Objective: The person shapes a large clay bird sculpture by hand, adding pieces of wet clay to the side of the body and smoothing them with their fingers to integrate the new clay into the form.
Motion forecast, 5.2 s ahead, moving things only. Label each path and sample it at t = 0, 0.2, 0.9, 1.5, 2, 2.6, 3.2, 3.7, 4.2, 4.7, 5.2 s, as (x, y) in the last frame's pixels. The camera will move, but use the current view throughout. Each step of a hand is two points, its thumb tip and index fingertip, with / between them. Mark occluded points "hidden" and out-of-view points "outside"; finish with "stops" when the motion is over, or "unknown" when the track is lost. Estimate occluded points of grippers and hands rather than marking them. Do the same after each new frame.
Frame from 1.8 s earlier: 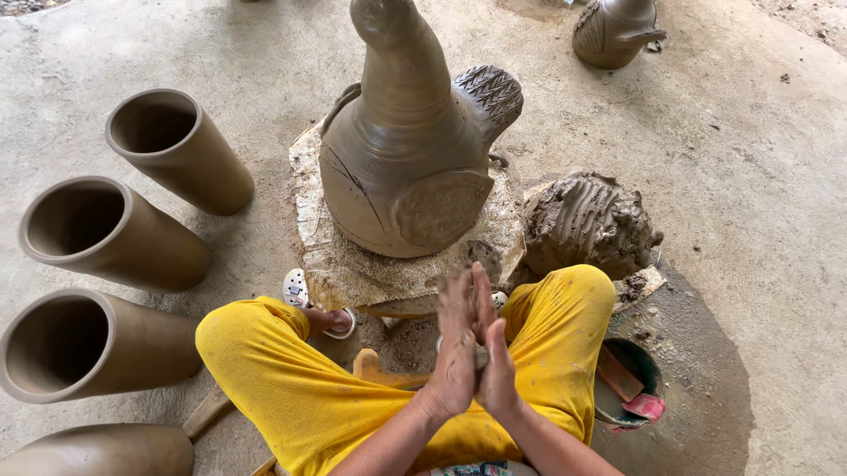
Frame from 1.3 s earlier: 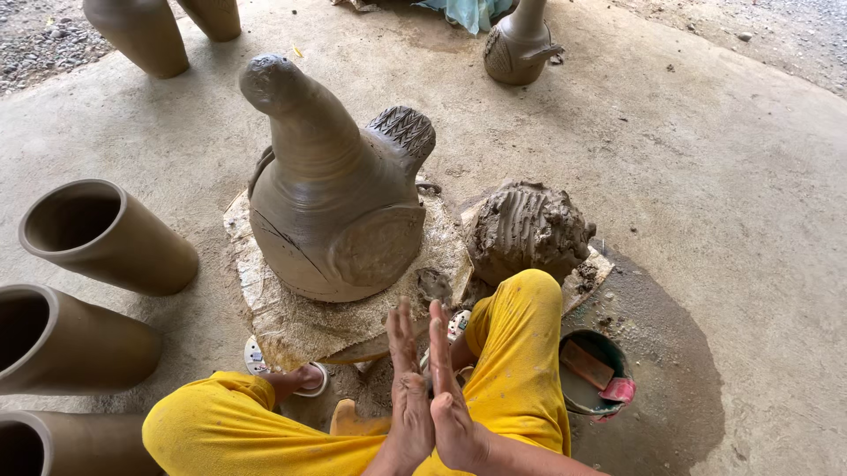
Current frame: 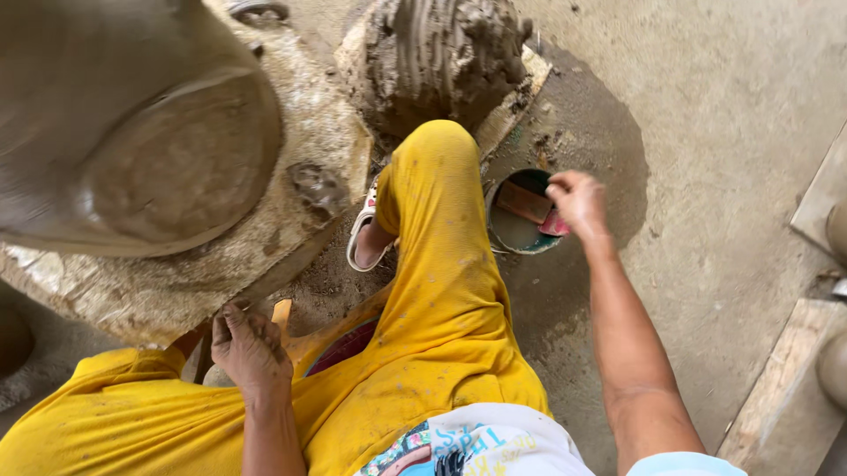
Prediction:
flat wooden paddle: (523, 202) (505, 189) (591, 272) (332, 150) (299, 169) (241, 149) (330, 223) (540, 261) stops
fist-sized lump of wet clay: (318, 188) (318, 188) (318, 188) (318, 188) (318, 188) (318, 188) (318, 188) (318, 188) (334, 191) (340, 218) (308, 335)
small rolled piece of clay: (254, 324) (271, 323) (261, 310) hidden hidden hidden hidden hidden (264, 335) (270, 338) (270, 347)
left hand: (227, 304)/(243, 306) (248, 299)/(255, 293) (288, 301)/(268, 280) (276, 311)/(229, 291) (273, 312)/(235, 292) (283, 310)/(244, 289) (287, 314)/(255, 297) (243, 324)/(230, 306) (302, 316)/(296, 301) (318, 318)/(305, 292) (309, 325)/(300, 307)
right hand: (547, 188)/(548, 178) (516, 205)/(519, 182) (606, 285)/(600, 277) (329, 147)/(326, 134) (295, 181)/(269, 147) (262, 154)/(237, 124) (329, 212)/(332, 184) (561, 233)/(600, 216) (344, 215)/(352, 167) (354, 236)/(357, 204) (330, 324)/(319, 306)

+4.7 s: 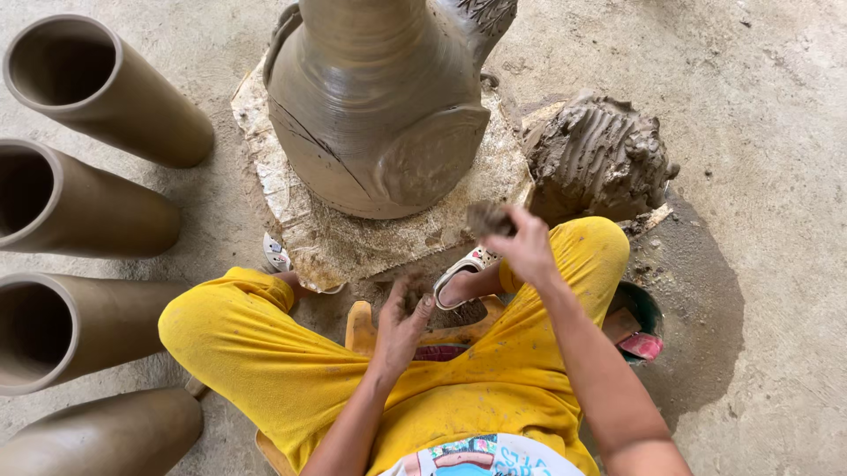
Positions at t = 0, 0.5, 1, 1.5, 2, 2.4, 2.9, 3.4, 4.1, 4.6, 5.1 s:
fist-sized lump of wet clay: (488, 221) (437, 302) (353, 277) (353, 275) (342, 274) (337, 275) (339, 274) (339, 277) (342, 274) (344, 274) (352, 277)
small rolled piece of clay: (413, 294) (415, 300) (474, 145) (451, 152) stops
left hand: (435, 297)/(426, 273) (430, 299)/(424, 282) (372, 272)/(363, 262) (373, 269)/(362, 258) (367, 267)/(355, 254) (359, 267)/(347, 253) (360, 264)/(344, 252) (361, 269)/(346, 254) (364, 265)/(351, 254) (367, 267)/(352, 255) (373, 269)/(359, 257)
right hand: (482, 241)/(490, 217) (451, 303)/(444, 286) (471, 156)/(489, 131) (469, 149)/(490, 128) (461, 149)/(517, 111) (458, 149)/(513, 115) (480, 161)/(513, 120) (482, 139)/(517, 101) (475, 142)/(497, 114) (472, 144)/(488, 121) (467, 143)/(486, 118)

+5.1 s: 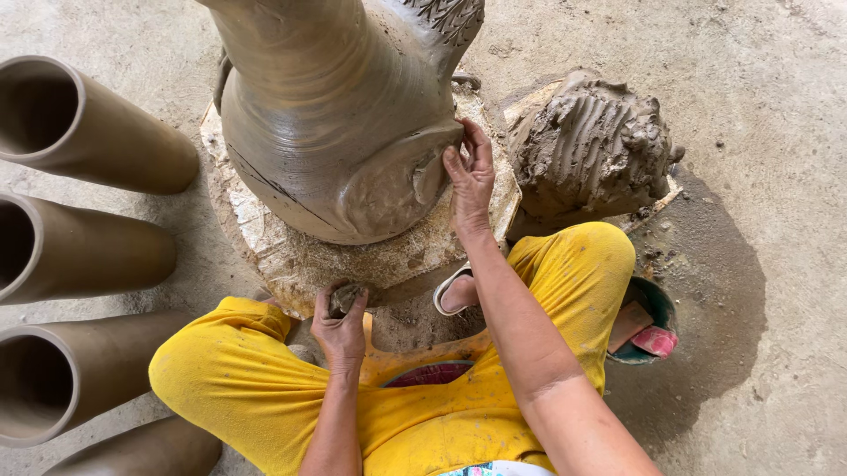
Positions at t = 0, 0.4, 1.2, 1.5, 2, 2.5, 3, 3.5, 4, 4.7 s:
fist-sized lump of wet clay: (344, 299) (350, 299) (358, 300) (355, 299) (334, 302) (293, 282) (258, 198) (313, 181) (314, 176) (316, 171)
left hand: (363, 295)/(347, 282) (369, 298)/(355, 285) (377, 298)/(360, 284) (374, 297)/(358, 284) (353, 296)/(345, 287) (299, 272)/(289, 266) (260, 205)/(241, 171) (326, 176)/(294, 147) (332, 169)/(296, 143) (337, 164)/(296, 142)
right hand: (446, 157)/(466, 124) (474, 141)/(465, 123) (462, 142)/(468, 110) (446, 171)/(467, 110) (442, 175)/(473, 110) (414, 202)/(451, 147) (439, 213)/(455, 155) (386, 223)/(432, 162) (378, 226)/(416, 163) (403, 172)/(468, 127)

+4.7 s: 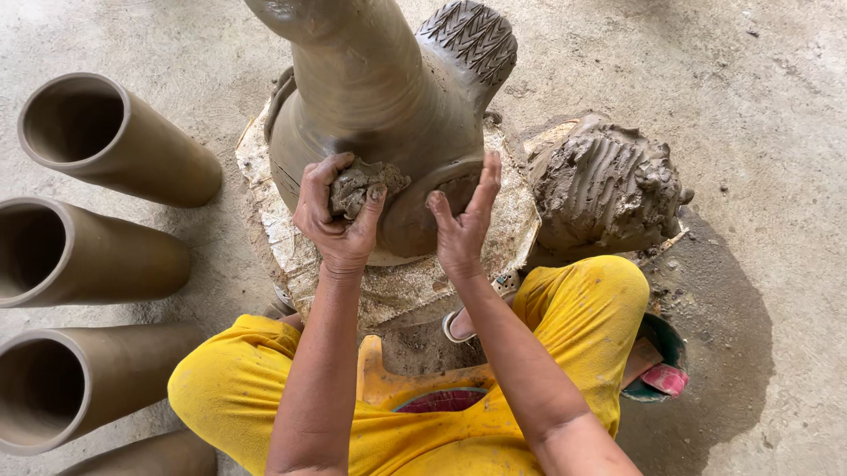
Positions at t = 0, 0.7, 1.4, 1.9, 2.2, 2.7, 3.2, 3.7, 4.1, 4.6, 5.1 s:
fist-sized lump of wet clay: (363, 188) (373, 187) (380, 189) (381, 188) (383, 189) (379, 188) (376, 187) (375, 185) stops
left hand: (383, 182)/(346, 160) (392, 183)/(356, 163) (404, 183)/(365, 161) (402, 182)/(364, 160) (406, 183)/(366, 161) (402, 185)/(362, 161) (399, 184)/(361, 160) (397, 183)/(360, 159) (393, 181)/(360, 158) (396, 180)/(360, 157) (388, 181)/(354, 156)
right hand: (436, 194)/(498, 156) (456, 195)/(486, 153) (472, 184)/(489, 142) (493, 178)/(490, 143) (427, 229)/(455, 168) (494, 132)/(528, 123) (473, 164)/(508, 130) (422, 259)/(442, 193) (420, 229)/(460, 165) (457, 213)/(487, 160) (457, 188)/(510, 135)

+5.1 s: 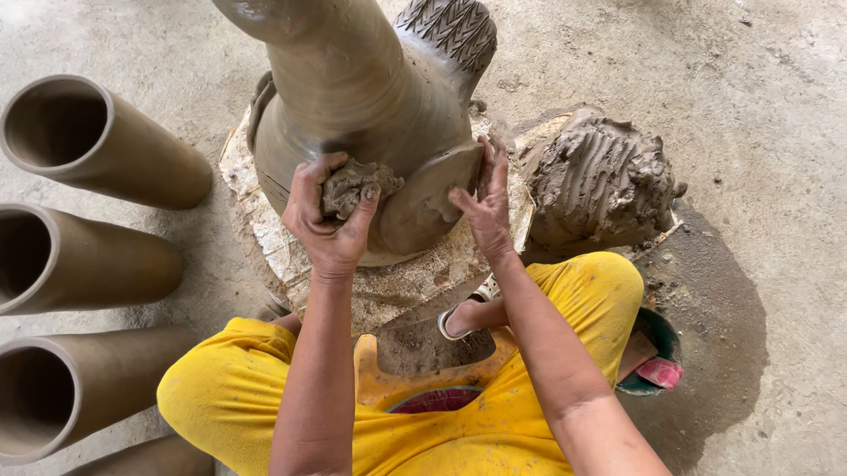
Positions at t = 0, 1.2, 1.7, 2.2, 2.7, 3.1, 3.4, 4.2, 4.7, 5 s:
right hand: (448, 187)/(501, 132) (507, 168)/(514, 166) (468, 183)/(506, 140) (482, 218)/(490, 181) (504, 180)/(512, 150) (467, 185)/(486, 137) (480, 166)/(494, 127) (445, 224)/(458, 159) (495, 191)/(500, 201) (508, 166)/(511, 151)

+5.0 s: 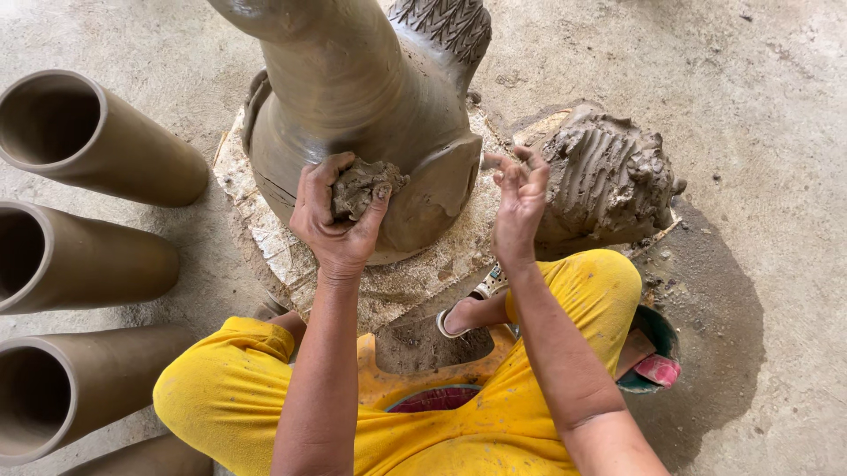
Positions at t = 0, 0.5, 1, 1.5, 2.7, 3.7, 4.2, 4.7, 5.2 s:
right hand: (511, 165)/(514, 150) (492, 153)/(517, 116) (482, 149)/(535, 98) (488, 149)/(523, 110) (465, 190)/(513, 122) (457, 199)/(511, 138) (454, 212)/(509, 156) (459, 238)/(472, 216) (498, 174)/(502, 163)

